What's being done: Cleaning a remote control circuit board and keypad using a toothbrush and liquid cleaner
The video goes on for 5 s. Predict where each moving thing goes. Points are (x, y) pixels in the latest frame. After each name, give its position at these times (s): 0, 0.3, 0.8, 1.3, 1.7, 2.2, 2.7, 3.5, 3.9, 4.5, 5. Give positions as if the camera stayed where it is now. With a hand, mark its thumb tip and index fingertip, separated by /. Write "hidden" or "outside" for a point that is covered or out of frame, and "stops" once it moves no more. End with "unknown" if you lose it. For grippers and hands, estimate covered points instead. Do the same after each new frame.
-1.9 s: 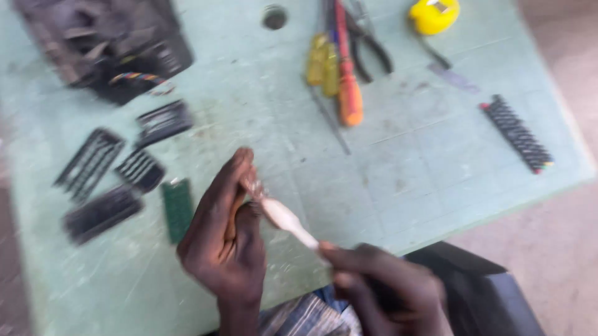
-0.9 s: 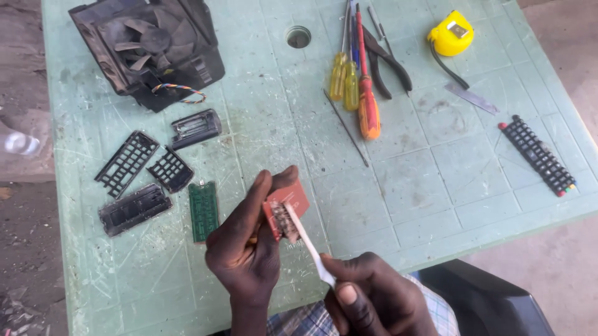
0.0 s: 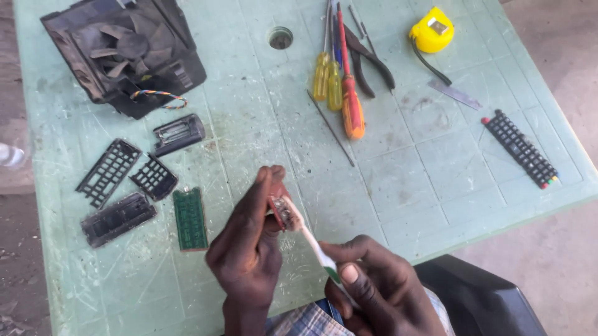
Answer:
white and green toothbrush: (322, 257) (325, 250) (334, 275) (333, 252) (313, 237) (327, 233) (440, 199) (397, 203) (378, 204) (353, 218) (365, 192)
small red circuit board: (279, 207) (284, 203) (238, 185) (254, 208) (274, 219) (262, 220) (370, 234) (518, 162) (507, 169) stops
long circuit board with green and red sides: (191, 219) (191, 219) (191, 219) (191, 219) (191, 219) (191, 219) (191, 219) (191, 219) (187, 218) (226, 209) (259, 208)
left hand: (275, 212)/(269, 178) (277, 208)/(273, 174) (249, 200)/(221, 159) (252, 226)/(237, 180) (266, 227)/(256, 186) (269, 234)/(246, 197) (368, 250)/(355, 199) (127, 231)/(108, 221) (203, 226)/(166, 221) (244, 210)/(235, 187) (266, 222)/(270, 175)
right hand: (343, 269)/(315, 254) (344, 258)/(319, 251) (362, 284)/(332, 272) (354, 288)/(338, 253) (326, 263)/(309, 246) (356, 240)/(351, 255) (415, 223)/(402, 227) (551, 156)/(524, 160) (368, 228)/(359, 224) (366, 229)/(353, 217) (368, 202)/(364, 201)

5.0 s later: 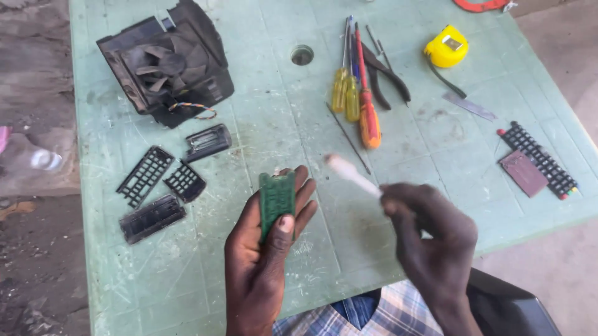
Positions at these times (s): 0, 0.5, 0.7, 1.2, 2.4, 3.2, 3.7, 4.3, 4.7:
white and green toothbrush: (377, 191) (382, 206) (367, 201) (384, 226) (377, 197) (363, 213) (351, 219) (342, 186) (355, 216)
long circuit board with green and red sides: (278, 203) (289, 213) (293, 216) hidden (317, 203) (301, 208) (307, 207) (303, 201) (300, 200)
left hand: (285, 215)/(288, 173) (294, 221)/(306, 182) (295, 224)/(307, 181) (289, 223)/(318, 193) (324, 201)/(310, 174) (316, 198)/(288, 169) (303, 208)/(294, 177) (299, 206)/(289, 178) (292, 202)/(283, 176)
right hand: (380, 201)/(375, 200) (390, 209)/(393, 202) (372, 206)/(375, 199) (403, 238)/(395, 233) (391, 222)/(383, 209) (380, 235)/(371, 223) (363, 246)/(358, 230) (358, 214)/(353, 212) (367, 246)/(363, 230)

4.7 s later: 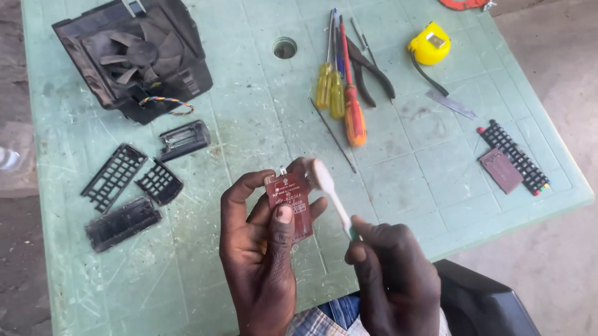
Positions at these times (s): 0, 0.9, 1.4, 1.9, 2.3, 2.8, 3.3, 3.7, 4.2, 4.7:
white and green toothbrush: (346, 219) (315, 230) (345, 207) (308, 186) (292, 228) (289, 238) (357, 211) (283, 250) (385, 175) (409, 169)
long circuit board with green and red sides: (290, 205) (278, 203) (280, 198) (280, 181) (259, 183) (249, 178) (216, 182) (223, 187) (236, 194) (242, 192)
left hand: (282, 208)/(271, 180) (278, 206)/(265, 177) (277, 201)/(268, 162) (277, 203)/(268, 150) (239, 203)/(249, 149) (176, 199)/(234, 139) (200, 185)/(193, 150) (201, 192)/(194, 160) (213, 196)/(209, 161) (219, 198)/(219, 160)
right hand: (358, 251)/(354, 234) (330, 248)/(329, 265) (356, 230)/(353, 226) (322, 222)/(335, 249) (304, 236)/(310, 262) (298, 246)/(302, 260) (367, 238)/(362, 235) (301, 251)/(307, 266) (391, 194)/(391, 186) (417, 185)/(416, 181)

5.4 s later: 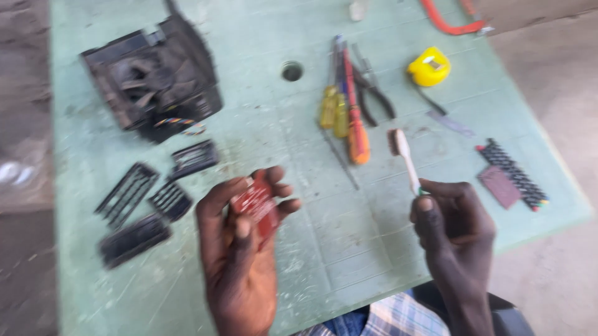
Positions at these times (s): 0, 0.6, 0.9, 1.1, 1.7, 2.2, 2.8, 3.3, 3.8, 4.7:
white and green toothbrush: (415, 183) outside outside outside (374, 107) (324, 200) (322, 216) (316, 230) (314, 233) (415, 133)
long circuit board with green and red sides: (256, 209) (248, 217) (248, 225) (253, 224) (282, 227) (278, 250) (281, 247) (286, 243) (285, 241) (277, 232)
clear bottle of liquid cleaner: (359, 8) (359, 8) (359, 8) outside (306, 149) (270, 228) (293, 219) (299, 216) (310, 202) (358, 146)
left hand: (241, 223)/(241, 185) (250, 238)/(211, 178) (247, 240)/(225, 191) (252, 238)/(226, 192) (265, 231)/(269, 184) (280, 287)/(273, 204) (286, 289)/(279, 214) (290, 281)/(288, 223) (290, 278)/(282, 210) (285, 282)/(261, 184)
right hand: (422, 196)/(420, 190) (421, 20)/(432, 18) outside outside (337, 141)/(341, 100) (345, 185)/(304, 187) (351, 186)/(311, 199) (368, 182)/(307, 206) (361, 177)/(300, 204) (365, 165)/(374, 128)

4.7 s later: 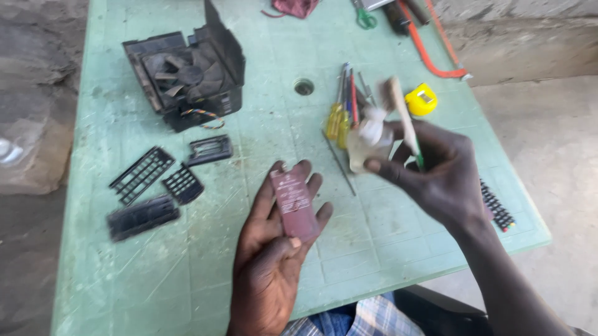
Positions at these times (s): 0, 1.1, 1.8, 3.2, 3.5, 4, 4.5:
white and green toothbrush: (411, 140) (447, 33) (364, 223) (361, 192) (354, 200) (351, 196) (344, 209)
long circuit board with green and red sides: (294, 205) (286, 202) (312, 199) (321, 195) (317, 194) (320, 195) (306, 190)
clear bottle of liquid cleaner: (368, 142) (393, 48) stops
left hand: (299, 245)/(282, 166) (290, 233)/(280, 178) (315, 230)/(304, 177) (321, 223)/(317, 173) (319, 222)/(314, 172) (318, 220)/(312, 171) (306, 219)/(298, 171)
right hand: (369, 162)/(378, 134) (415, 49)/(433, 47) (371, 237)/(366, 219) (365, 210)/(364, 207) (357, 216)/(355, 210) (349, 212)/(351, 200) (345, 216)/(346, 210)

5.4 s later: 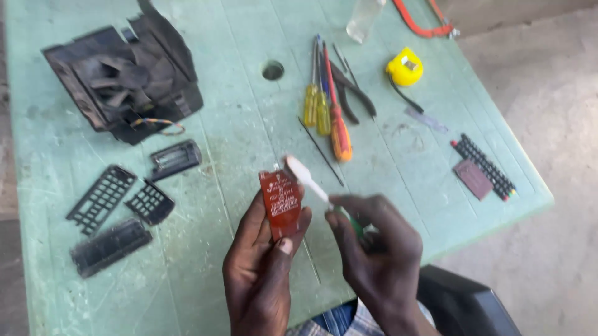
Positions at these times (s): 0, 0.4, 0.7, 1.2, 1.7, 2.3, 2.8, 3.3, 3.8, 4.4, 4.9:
white and green toothbrush: (330, 201) (324, 217) (352, 194) (328, 222) (320, 226) (323, 219) (313, 209) (309, 228) (314, 217) (310, 229) (316, 221)
left hand: (288, 238)/(269, 181) (284, 237)/(265, 184) (283, 242)/(266, 185) (276, 241)/(259, 183) (273, 242)/(257, 182) (276, 241)/(260, 187) (279, 237)/(266, 179) (279, 239)/(262, 187) (282, 241)/(263, 182) (284, 242)/(262, 184) (284, 241)/(257, 187)
right hand: (328, 217)/(330, 206) (327, 227)/(327, 218) (357, 208)/(359, 198) (337, 234)/(337, 222) (328, 238)/(323, 229) (329, 230)/(326, 225) (318, 225)/(316, 220) (314, 236)/(312, 229) (321, 231)/(320, 227) (320, 236)/(320, 238) (325, 230)/(325, 230)

